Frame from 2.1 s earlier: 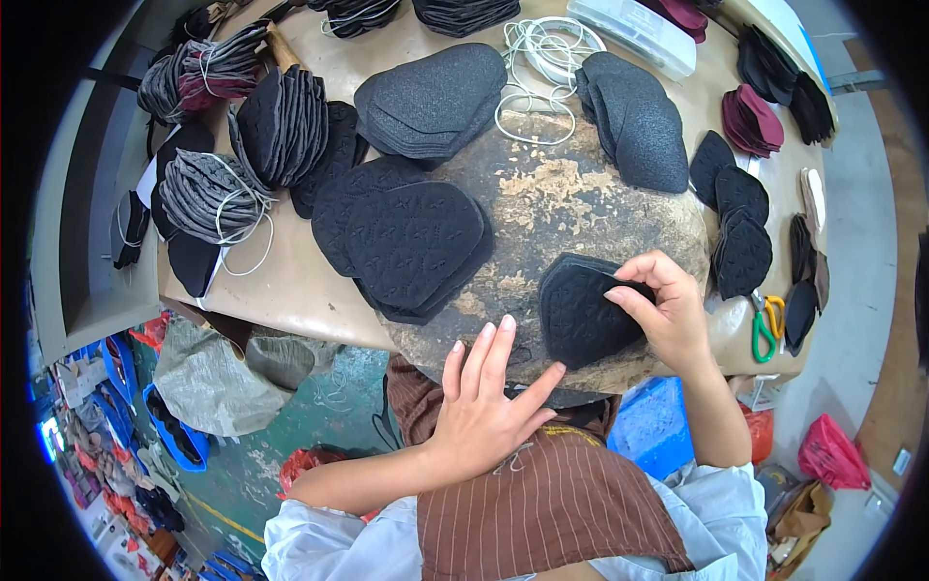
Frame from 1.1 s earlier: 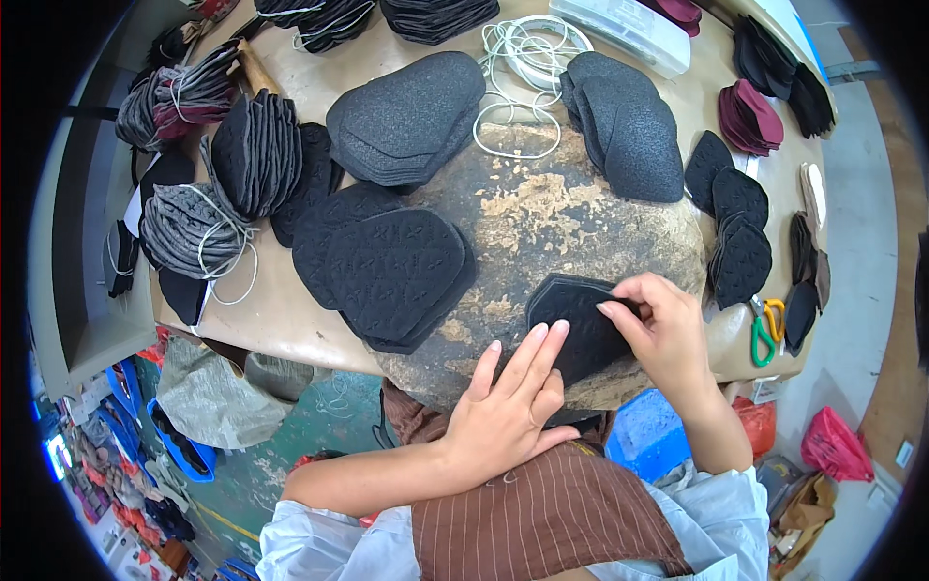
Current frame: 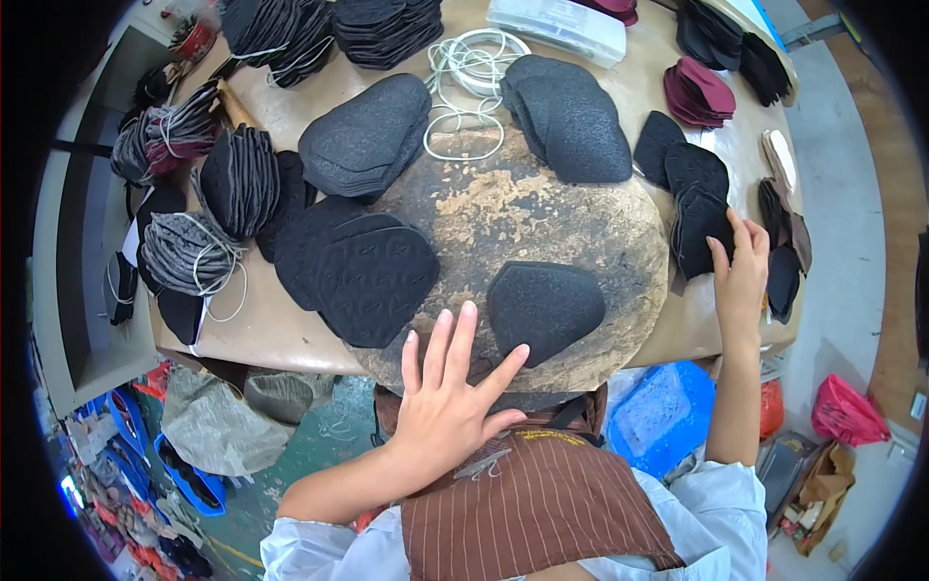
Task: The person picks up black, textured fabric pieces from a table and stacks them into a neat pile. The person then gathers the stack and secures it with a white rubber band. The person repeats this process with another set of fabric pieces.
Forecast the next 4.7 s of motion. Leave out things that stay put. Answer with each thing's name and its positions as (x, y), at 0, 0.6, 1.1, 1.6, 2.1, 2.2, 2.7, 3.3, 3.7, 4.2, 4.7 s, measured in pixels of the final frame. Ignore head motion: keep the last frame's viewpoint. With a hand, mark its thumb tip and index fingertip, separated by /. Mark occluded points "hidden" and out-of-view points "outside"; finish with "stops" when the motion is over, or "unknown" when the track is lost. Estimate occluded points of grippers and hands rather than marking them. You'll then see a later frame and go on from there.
black embossed fabric piece: (705, 232) (553, 315) (553, 316) (550, 312) (446, 329) (365, 291) stops
black embossed fabric piece: hidden (689, 224) (689, 224) (689, 224) (689, 224) (689, 224) (684, 224) (545, 312) stops
dark gray foam pad: (543, 309) (543, 309) (543, 309) (502, 320) (452, 332) hidden hidden hidden hidden hidden hidden
left hand: (514, 419)/(528, 354) (519, 425)/(524, 374) (523, 423)/(526, 365) (547, 384)/(520, 335) (405, 323)/(365, 269) (336, 295)/(300, 247) (529, 408)/(540, 348) (528, 418)/(526, 365) (525, 423)/(516, 371) (530, 419)/(516, 356) (563, 370)/(531, 310)
right hand: (719, 241)/(735, 221) (574, 305)/(573, 287) (568, 303)/(568, 284) (559, 295)/(576, 281) (653, 284)/(667, 256) (697, 240)/(713, 209) (692, 232)/(711, 189) (551, 293)/(552, 275) (544, 290)/(547, 276) (544, 289)/(550, 274) (581, 288)/(597, 277)

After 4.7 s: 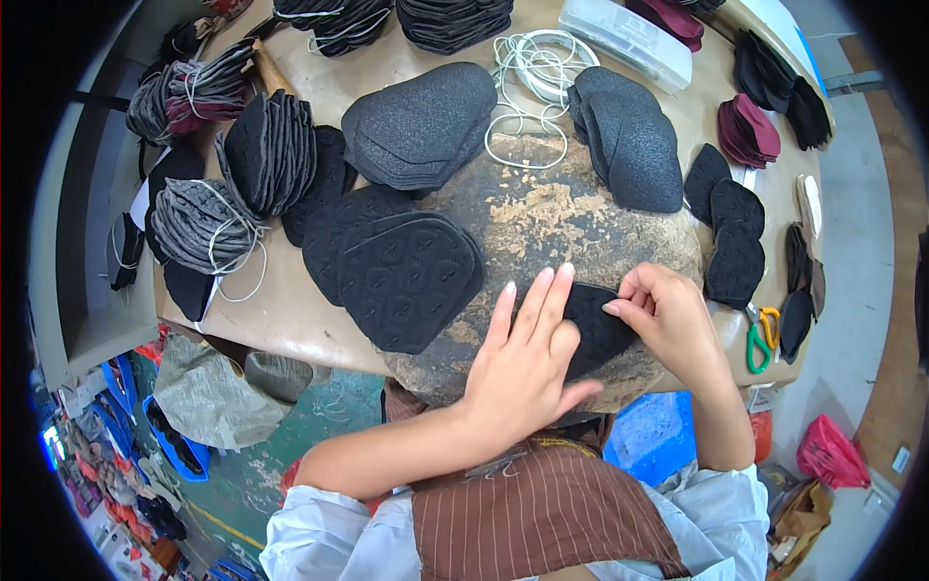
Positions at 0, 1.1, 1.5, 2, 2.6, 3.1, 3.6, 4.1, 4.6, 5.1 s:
black embossed fabric piece: (586, 328) (371, 247) (371, 247) (371, 247) (371, 247) (371, 247) (371, 247) (371, 247) hidden hidden
black embossed fabric piece: (734, 266) (734, 266) (731, 264) (661, 368) (572, 345) (571, 342) (573, 344) (484, 349) (382, 275) (382, 275)
black embossed fabric piece: hidden hidden hidden (734, 265) (734, 265) (734, 265) (734, 265) (734, 265) (735, 267) (582, 344)
stack of dark gray foam pads: (420, 121) (560, 163) (565, 325) (554, 328) stops
left hand: (588, 388)/(566, 326) (510, 261)/(526, 216) (528, 382)/(548, 360) (523, 429)/(536, 390) (522, 429)/(527, 394) (530, 433)/(534, 381) (545, 429)/(527, 380) (466, 341)/(416, 267) (528, 430)/(534, 375) (522, 424)/(522, 390)
right hand: (615, 309)/(632, 301) (749, 286)/(761, 269) (739, 274)/(763, 251) (687, 342)/(695, 320) (599, 338)/(602, 322) (597, 338)/(600, 322) (586, 335)/(597, 322) (676, 315)/(695, 284) (744, 271)/(769, 251) (604, 344)/(608, 332)

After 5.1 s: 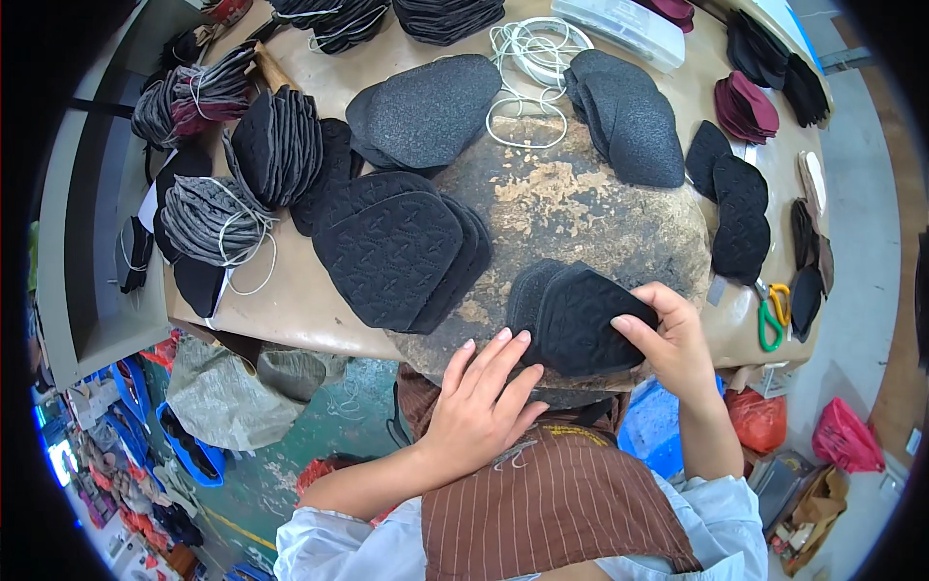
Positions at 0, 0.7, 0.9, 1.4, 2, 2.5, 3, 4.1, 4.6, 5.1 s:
black embossed fabric piece: (592, 322) (587, 322) (589, 322) (600, 366) (391, 266) (391, 266) (391, 266) hidden hidden hidden
black embossed fabric piece: (740, 244) (740, 244) (740, 244) (740, 244) (735, 240) (593, 316) (589, 314) (431, 269) (403, 259) (403, 259)
black embossed fabric piece: hidden hidden hidden hidden hidden (742, 242) (742, 242) (742, 242) (729, 282) (572, 318)
left hand: (536, 408)/(535, 372) (539, 412)/(550, 362) (545, 417)/(546, 365) (562, 376)/(559, 311) (544, 405)/(550, 354) (546, 412)/(540, 376) (552, 412)/(554, 351) (399, 257)/(335, 197) (545, 421)/(539, 355) (531, 420)/(528, 364)
right hand: (615, 322)/(618, 310) (607, 319)/(610, 308) (604, 317)/(613, 309) (641, 363)/(659, 346) (746, 249)/(768, 223) (620, 317)/(622, 299) (614, 308)/(617, 293) (732, 245)/(750, 216) (740, 274)/(755, 266) (588, 318)/(607, 300)

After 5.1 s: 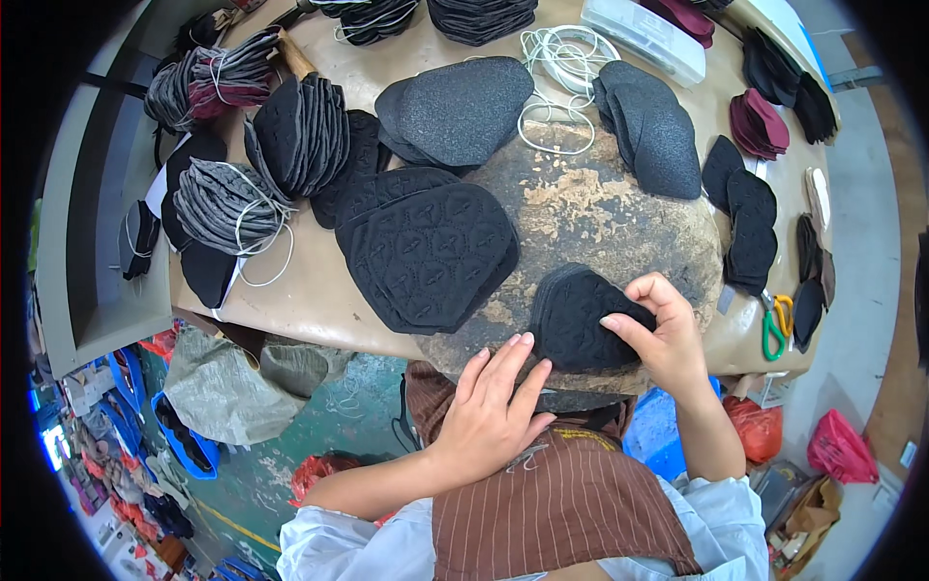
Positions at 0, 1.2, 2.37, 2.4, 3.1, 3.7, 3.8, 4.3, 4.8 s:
black embossed fabric piece: (594, 321) (612, 342) (417, 235) (417, 235) (417, 235) (417, 235) (417, 235) hidden hidden
black embossed fabric piece: (750, 253) (750, 253) (600, 329) (594, 328) (589, 320) (592, 321) (592, 318) (414, 249) (414, 249)
left hand: (545, 421)/(547, 365) (588, 352)/(582, 290) (540, 409)/(549, 361) (539, 410)/(548, 363) (544, 415)/(552, 359) (576, 403)/(553, 354) (588, 383)/(569, 339) (391, 273)/(356, 211) (547, 414)/(551, 356)
right hand: (607, 322)/(626, 305) (630, 349)/(656, 330) (634, 321)/(639, 308) (631, 320)/(636, 307) (622, 316)/(627, 310) (618, 317)/(636, 312) (621, 316)/(643, 311) (755, 251)/(772, 217) (746, 256)/(758, 228)

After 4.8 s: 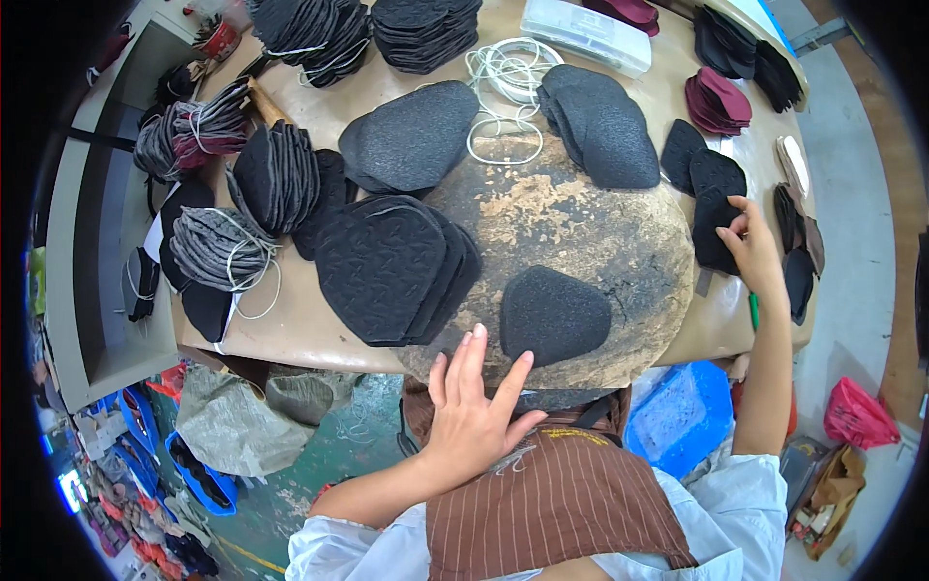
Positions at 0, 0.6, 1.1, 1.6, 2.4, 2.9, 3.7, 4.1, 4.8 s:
black embossed fabric piece: (717, 232) (669, 293) (560, 320) (558, 319) (571, 319) (386, 268) stops
black embossed fabric piece: hidden (716, 228) (716, 228) (716, 228) (716, 228) (716, 228) (556, 318) (553, 318) (567, 312)
left hand: (535, 416)/(529, 358) (530, 422)/(528, 367) (528, 421)/(527, 373) (539, 417)/(530, 360) (566, 351)/(547, 290) (409, 315)/(395, 269) (523, 416)/(522, 371) (528, 417)/(528, 362) (570, 374)/(545, 327)
right hand: (722, 235)/(730, 205) (696, 279)/(696, 264) (580, 316)/(581, 300) (577, 310)/(582, 299) (591, 312)/(610, 296) (727, 226)/(736, 190) (569, 313)/(579, 295) (566, 314)/(578, 295) (582, 305)/(599, 294)

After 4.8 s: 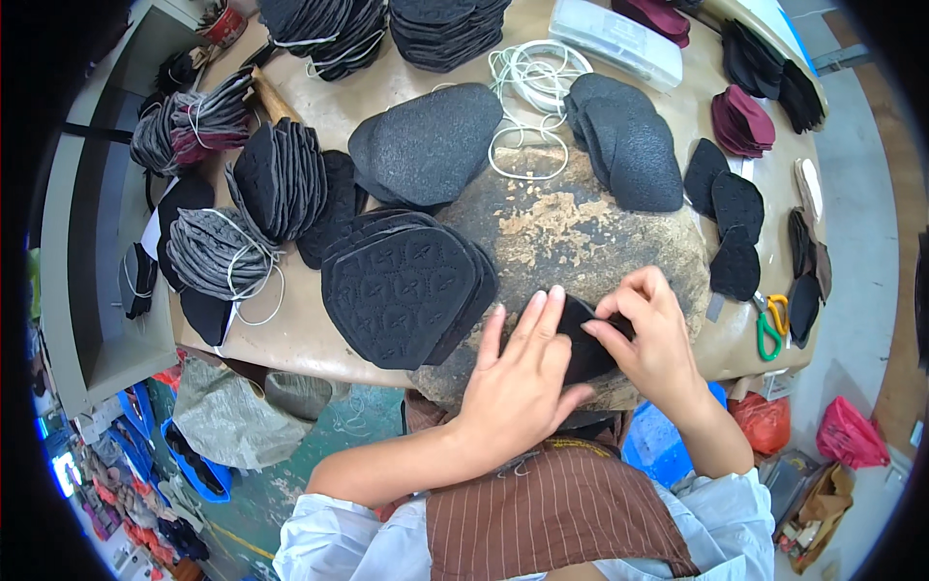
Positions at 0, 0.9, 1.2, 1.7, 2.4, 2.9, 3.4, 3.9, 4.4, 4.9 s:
black embossed fabric piece: (581, 337) (380, 283) (380, 283) (380, 283) (380, 283) hidden hidden hidden hidden hidden
black embossed fabric piece: (734, 266) (609, 354) (567, 343) (566, 342) (580, 388) (380, 281) stops
black embossed fabric piece: (737, 205) (737, 205) (737, 205) (737, 205) (737, 205) (737, 205) (732, 210) (727, 253) (627, 373) (584, 356)
stack of dark gray foam pads: (425, 142) (425, 142) (425, 142) (425, 142) (425, 142) (425, 142) (447, 138) (638, 332) (581, 335) (581, 335)
left hand: (578, 396)/(557, 349) (524, 431)/(527, 393) (525, 433)/(530, 394) (538, 431)/(532, 381) (561, 381)/(550, 303) (465, 149)/(426, 110) (437, 127)/(431, 103) (582, 359)/(608, 303) (534, 439)/(543, 399) (537, 439)/(547, 400)
right hand: (595, 330)/(613, 319) (636, 338)/(635, 321) (582, 337)/(584, 322) (579, 334)/(587, 321) (612, 398)/(643, 372) (648, 371)/(659, 361) (740, 198)/(749, 174) (738, 237)/(743, 219) (652, 348)/(649, 322) (598, 337)/(598, 319)

